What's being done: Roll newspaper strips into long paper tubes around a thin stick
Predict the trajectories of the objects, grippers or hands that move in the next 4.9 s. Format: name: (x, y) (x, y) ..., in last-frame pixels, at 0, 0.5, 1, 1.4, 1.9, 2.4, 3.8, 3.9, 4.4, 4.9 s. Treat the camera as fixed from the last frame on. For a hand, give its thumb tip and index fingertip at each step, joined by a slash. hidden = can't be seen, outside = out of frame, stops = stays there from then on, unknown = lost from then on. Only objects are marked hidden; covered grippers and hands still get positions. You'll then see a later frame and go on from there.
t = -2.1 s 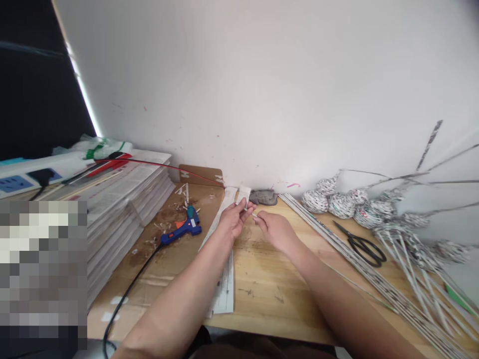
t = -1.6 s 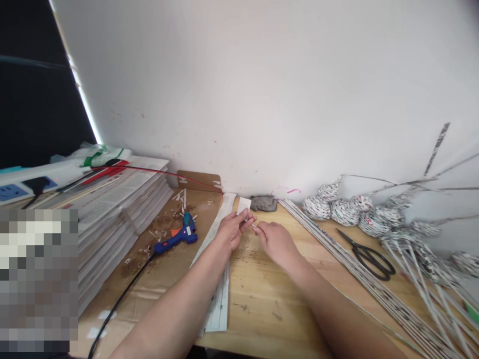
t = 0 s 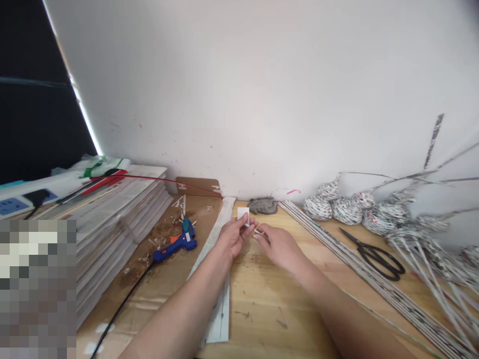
rolled newspaper tube: (333, 285) (333, 284) (341, 287) (344, 292) (342, 290) (329, 286) (309, 304) (313, 307) (305, 309) (304, 296)

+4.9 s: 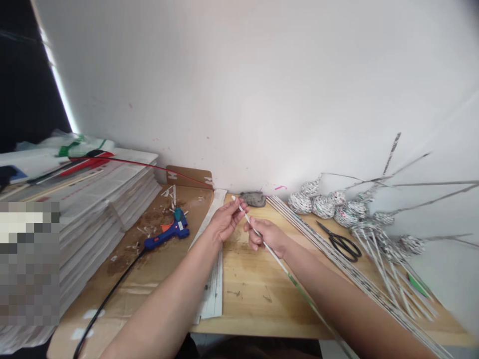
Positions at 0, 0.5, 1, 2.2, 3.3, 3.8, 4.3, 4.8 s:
rolled newspaper tube: (289, 274) (274, 263) (285, 273) (277, 270) (275, 264) (277, 266) (290, 279) (299, 288)
left hand: (240, 201)/(242, 203) (238, 200)/(241, 201) (235, 199)/(237, 200) (236, 200)/(240, 201) (235, 198)/(238, 200) (232, 197)/(235, 200) (230, 196)/(233, 200) (226, 195)/(231, 197)
right hand: (250, 218)/(246, 232) (248, 217)/(245, 231) (252, 230)/(251, 240) (243, 213)/(244, 226) (241, 224)/(244, 232) (245, 224)/(246, 237) (258, 230)/(256, 250) (267, 242)/(262, 257)

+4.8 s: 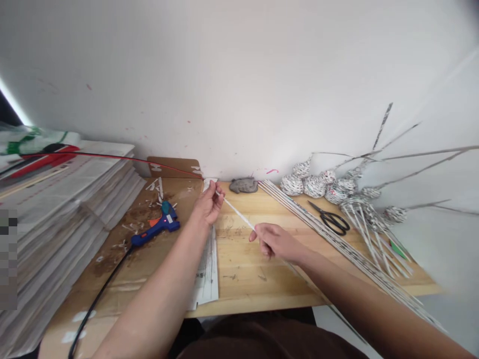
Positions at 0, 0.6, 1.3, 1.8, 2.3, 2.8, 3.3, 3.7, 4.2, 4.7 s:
rolled newspaper tube: (290, 266) (285, 256) (282, 250) (280, 257) (277, 251) (282, 260) (271, 258) (269, 257) stops
left hand: (214, 183)/(219, 185) (212, 184)/(217, 186) (210, 184)/(217, 186) (214, 184)/(220, 187) (215, 184)/(220, 187) (216, 184)/(220, 187) (217, 184)/(222, 187) (219, 185)/(223, 187) (223, 187)/(226, 186) (228, 190)/(229, 185)
right hand: (258, 226)/(254, 242) (271, 237)/(266, 253) (267, 247)/(266, 240) (253, 233)/(253, 244) (246, 222)/(246, 230) (240, 213)/(240, 228) (234, 207)/(231, 221) (230, 203)/(230, 216) (229, 202)/(232, 214) (231, 199)/(232, 211)

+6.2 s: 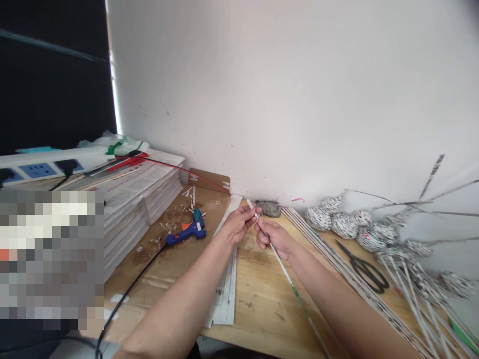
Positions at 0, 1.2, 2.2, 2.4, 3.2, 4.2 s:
rolled newspaper tube: (290, 283) (294, 279) (270, 296) (246, 299) (243, 335) (216, 351)
blue hot glue gun: (191, 229) (191, 229) (191, 229) (191, 229) (191, 229) (223, 196)
left hand: (255, 211)/(255, 208) (255, 211)/(254, 207) (245, 230)/(233, 227) (222, 241)/(210, 238) (200, 267)/(195, 257) (159, 283)/(155, 276)
right hand: (259, 219)/(258, 231) (258, 218)/(255, 228) (247, 243)/(239, 253) (226, 251)/(221, 243) (205, 236)/(203, 246) (205, 222)/(208, 218)

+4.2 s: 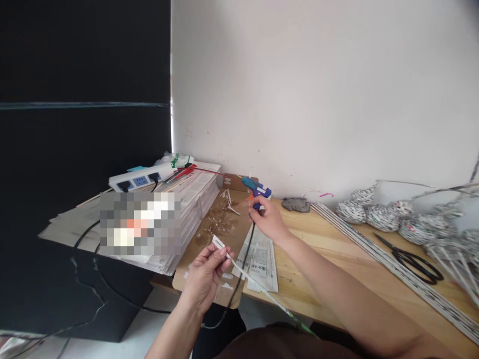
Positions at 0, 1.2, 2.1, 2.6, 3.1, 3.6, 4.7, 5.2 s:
rolled newspaper tube: (271, 297) (285, 283) (287, 282) (288, 281) (288, 279) (286, 279) (269, 281) (261, 289)
blue hot glue gun: (258, 191) (278, 223) (275, 229) (277, 228) (277, 226) (276, 229) (249, 214) (231, 216)
left hand: (224, 250)/(220, 247) (240, 230)/(241, 226) (242, 229)/(243, 224) (244, 229)/(245, 225) (243, 228)/(244, 224) (243, 229)/(243, 224) (218, 238)/(217, 232) (210, 246)/(207, 241)
right hand: (250, 209)/(251, 207) (273, 238)/(264, 234) (272, 244)/(270, 245) (275, 244)/(274, 247) (274, 241)/(275, 245) (275, 241)/(284, 249) (252, 212)/(247, 222) (236, 212)/(226, 219)

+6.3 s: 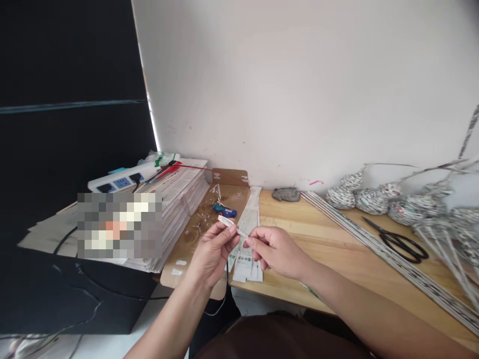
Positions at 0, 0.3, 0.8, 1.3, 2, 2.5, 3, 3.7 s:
rolled newspaper tube: (292, 276) (310, 285) (329, 297) (358, 291) (354, 276) (357, 277) (359, 293) (366, 307)
left hand: (235, 229)/(232, 224) (248, 233)/(245, 228) (265, 235)/(263, 229) (245, 254)/(241, 245) (234, 245)/(235, 243) (272, 249)/(270, 242) (274, 256)/(273, 248) (266, 246)/(265, 231)
right hand: (248, 238)/(248, 250) (261, 243)/(261, 258) (280, 250)/(279, 263) (301, 240)/(305, 252) (293, 247)/(290, 252) (294, 255)/(290, 262) (295, 263)/(294, 279) (295, 263)/(292, 274)

